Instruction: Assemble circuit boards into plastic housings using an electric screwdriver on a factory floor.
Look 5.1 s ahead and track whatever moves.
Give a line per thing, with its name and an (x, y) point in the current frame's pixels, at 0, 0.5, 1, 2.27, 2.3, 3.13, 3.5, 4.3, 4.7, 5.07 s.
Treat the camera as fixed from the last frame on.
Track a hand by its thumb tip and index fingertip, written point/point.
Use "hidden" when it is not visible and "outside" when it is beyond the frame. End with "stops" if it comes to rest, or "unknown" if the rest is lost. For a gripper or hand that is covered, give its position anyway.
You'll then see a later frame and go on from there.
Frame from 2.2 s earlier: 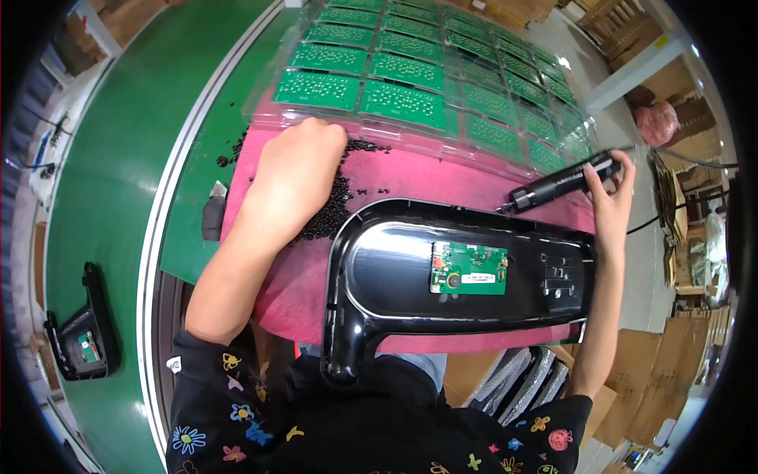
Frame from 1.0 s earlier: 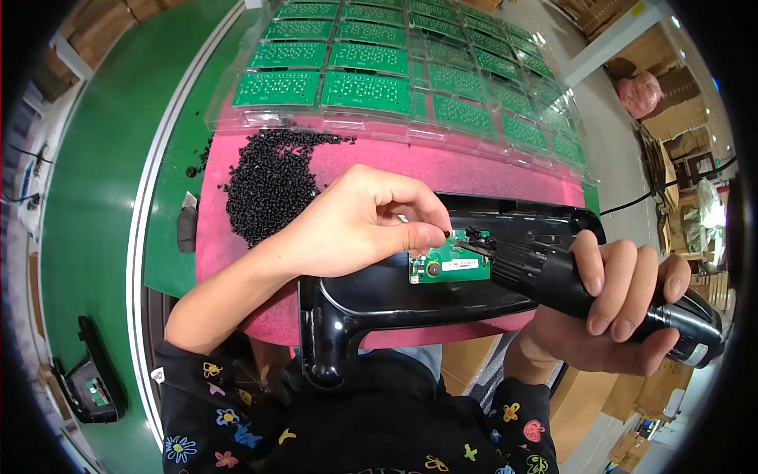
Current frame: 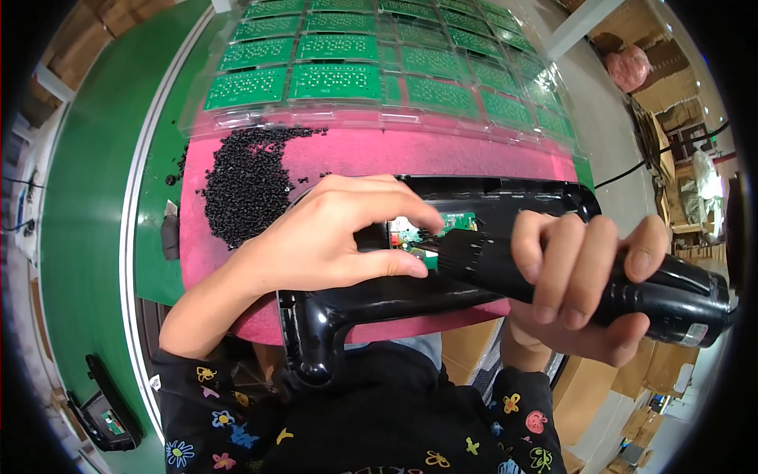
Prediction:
black electric screwdriver: (580, 280) (598, 234) (586, 211) (553, 258) (556, 258) (544, 202) (534, 198) (525, 207) (544, 267) (537, 272)
left hand: (414, 254)/(423, 220) (402, 206)/(389, 196) (403, 269)/(401, 245) (410, 256)/(409, 240) (411, 256)/(409, 240) (392, 207)/(393, 193) (395, 195)/(377, 201) (388, 201)/(382, 195) (411, 255)/(403, 235) (406, 269)/(408, 242)
right hand: (643, 341)/(645, 265) (616, 248)/(612, 185) (580, 205)/(573, 173) (654, 295)/(647, 235) (653, 293)/(647, 235) (553, 185)/(544, 148) (495, 190)/(507, 145) (491, 221)/(489, 157) (646, 331)/(651, 249) (624, 349)/(634, 258)

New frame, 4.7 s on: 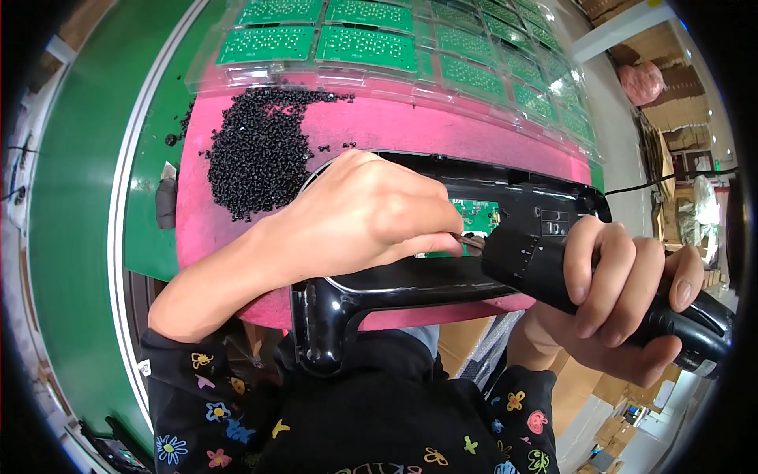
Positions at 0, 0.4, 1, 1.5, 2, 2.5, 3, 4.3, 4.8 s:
black electric screwdriver: (604, 294) (596, 298) (585, 266) (581, 280) (572, 273) (603, 294) (617, 265) (547, 144) (547, 144)
black plastic housing: (448, 237) (448, 237) (448, 237) (448, 237) (448, 237) (448, 237) (448, 237) (449, 254) outside
green circuit board: (468, 223) (468, 223) (468, 223) (468, 223) (468, 223) (468, 223) (468, 223) (454, 256) (155, 134)
left hand: (440, 246)/(434, 224) (433, 260)/(439, 232) (431, 233)/(417, 212) (436, 194)/(417, 190) (418, 225)/(414, 209) (431, 246)/(441, 228) (414, 249)/(441, 219) (396, 207)/(381, 194) (76, 204)/(73, 176)
right hand: (666, 360)/(683, 292) (648, 373)/(669, 296) (600, 302)/(595, 231) (512, 336)/(543, 268) (499, 330)/(518, 251) (661, 363)/(678, 289) (620, 275)/(622, 227) (635, 261)/(636, 220) (516, 329)/(534, 329)

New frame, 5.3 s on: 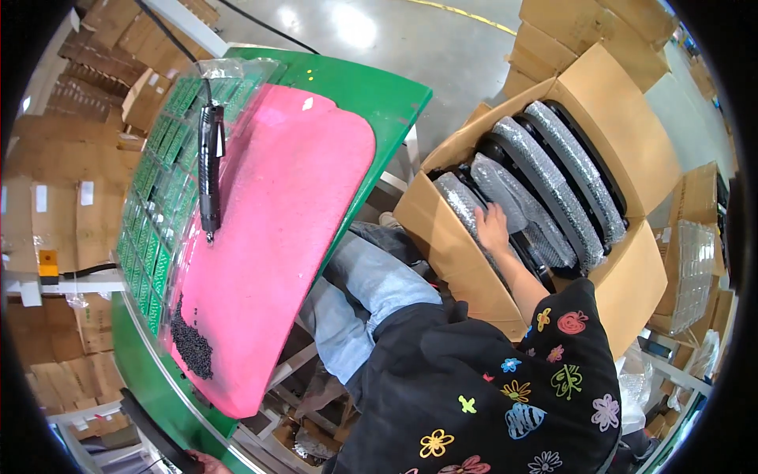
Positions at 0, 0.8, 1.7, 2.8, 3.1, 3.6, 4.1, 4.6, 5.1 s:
black plastic housing: (154, 433) (200, 465) stops
green circuit board: (170, 415) (187, 461) stops
black plastic housing: hidden (506, 174) (283, 255) (278, 264) stops
green circuit board: hidden hidden hidden (180, 268) (222, 277) (247, 303) (243, 280) stops
left hand: outside/(180, 465) (175, 406)/(168, 401) (213, 291)/(210, 287) (186, 307)/(146, 282) (222, 314)/(185, 283) (244, 338)/(215, 304) (249, 322)/(219, 299) stops
right hand: (477, 211)/(488, 204) (501, 199)/(516, 198) (199, 218)/(185, 219) (174, 238)/(160, 233) (233, 231)/(220, 228) (259, 261)/(246, 253) (271, 262)/(234, 236) (278, 257)/(238, 239) (278, 258)/(239, 240)

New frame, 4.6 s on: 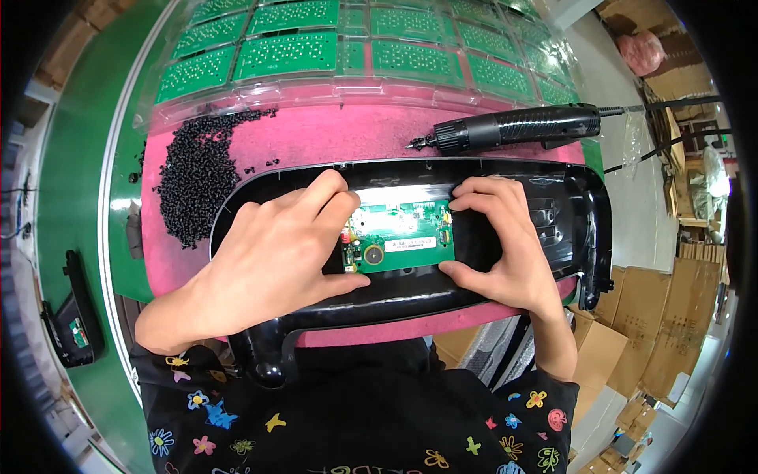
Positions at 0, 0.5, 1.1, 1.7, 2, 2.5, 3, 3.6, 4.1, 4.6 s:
black electric screwdriver: (515, 127) (515, 127) (519, 123) (541, 93) (536, 124) (575, 197) (560, 201) (582, 223) (585, 241) (564, 247)
green circuit board: (399, 236) (393, 234) (395, 218) stops
small black screws: hidden hidden hidden hidden hidden (362, 142) (366, 143) (367, 140) (380, 192) (372, 196)
left hand: (346, 276)/(346, 210) (343, 275)/(343, 209) (233, 165)/(231, 138) (285, 116)/(285, 104) (349, 159)/(348, 138) (351, 134)/(360, 125) (358, 137)/(372, 129) (354, 147)/(368, 133) (362, 206)/(378, 184) (356, 213)/(368, 195)
right hand: (455, 262)/(462, 206) (452, 261)/(458, 204) (573, 123)/(580, 93) (639, 92)/(562, 25) (696, 146)/(605, 40) unknown

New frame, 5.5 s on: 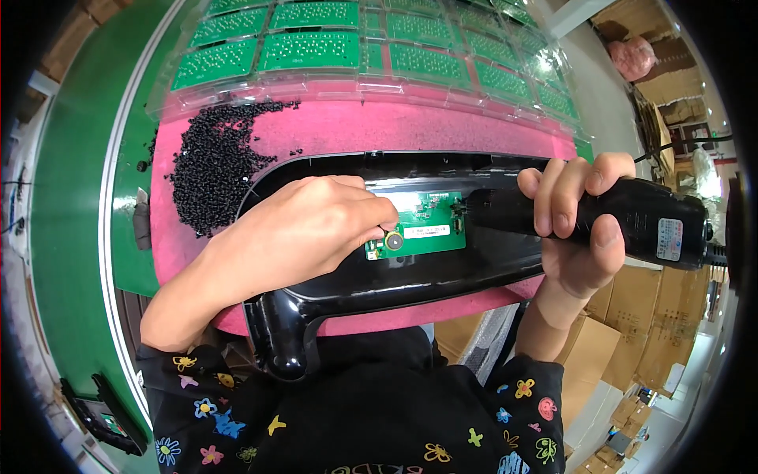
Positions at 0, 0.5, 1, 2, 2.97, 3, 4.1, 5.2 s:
black electric screwdriver: (590, 216) (582, 190) (579, 269) (568, 283) (551, 210) (551, 209) (575, 272) (549, 278)
left hand: (380, 238)/(387, 224) (371, 233)/(376, 221) (401, 235)/(401, 218) (392, 228)/(402, 210) (366, 197)/(368, 180) (365, 197)/(368, 180) (392, 246)/(390, 223) (364, 208)/(415, 195)
right hand: (606, 230)/(598, 169) (529, 205)/(518, 137) (657, 346)/(659, 264) (618, 409)/(652, 300) (545, 257)/(529, 157) (541, 256)/(527, 156) (655, 383)/(661, 274) (426, 404)/(437, 278)

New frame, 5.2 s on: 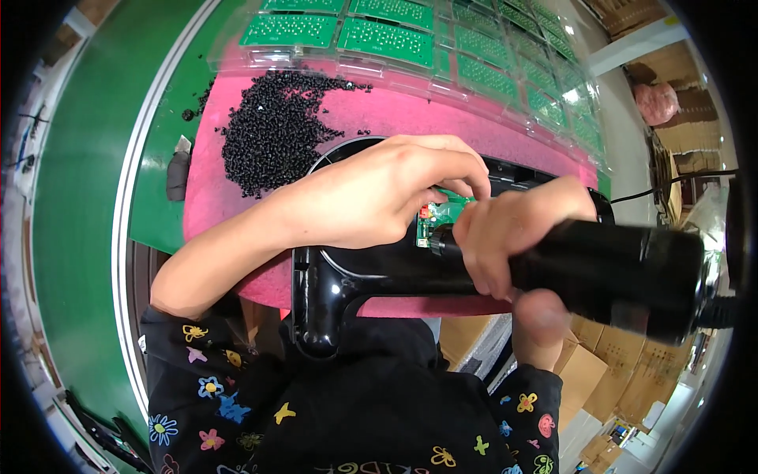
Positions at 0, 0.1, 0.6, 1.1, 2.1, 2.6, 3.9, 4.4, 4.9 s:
black electric screwdriver: (583, 268) (577, 275) (599, 288) (595, 305) (613, 242) (571, 144) stops
black plastic housing: (454, 228) (454, 228) (454, 228) (454, 228) (454, 228) (451, 238) (47, 178) (58, 275) (58, 275)
green circuit board: (448, 218) (448, 218) (448, 218) (448, 218) (448, 218) (454, 234) hidden hidden (67, 302)
black plastic housing: hidden hidden hidden hidden hidden hidden (544, 363) (496, 351) (589, 366)
left hand: (428, 193)/(477, 188) (435, 201)/(484, 196) (448, 223)/(524, 221) (445, 232)/(520, 226) (413, 156)/(449, 141) (389, 168)/(383, 151) (24, 218)/(25, 200) (62, 106)/(76, 81) (139, 93)/(160, 71)
right hand: (528, 335)/(522, 239) (562, 349)/(557, 242) (657, 378)/(670, 296) (630, 405)/(657, 318) (623, 250)/(600, 204) (609, 223)/(616, 184) (534, 309)/(545, 308) (492, 369)/(506, 363) (592, 418)/(608, 401)

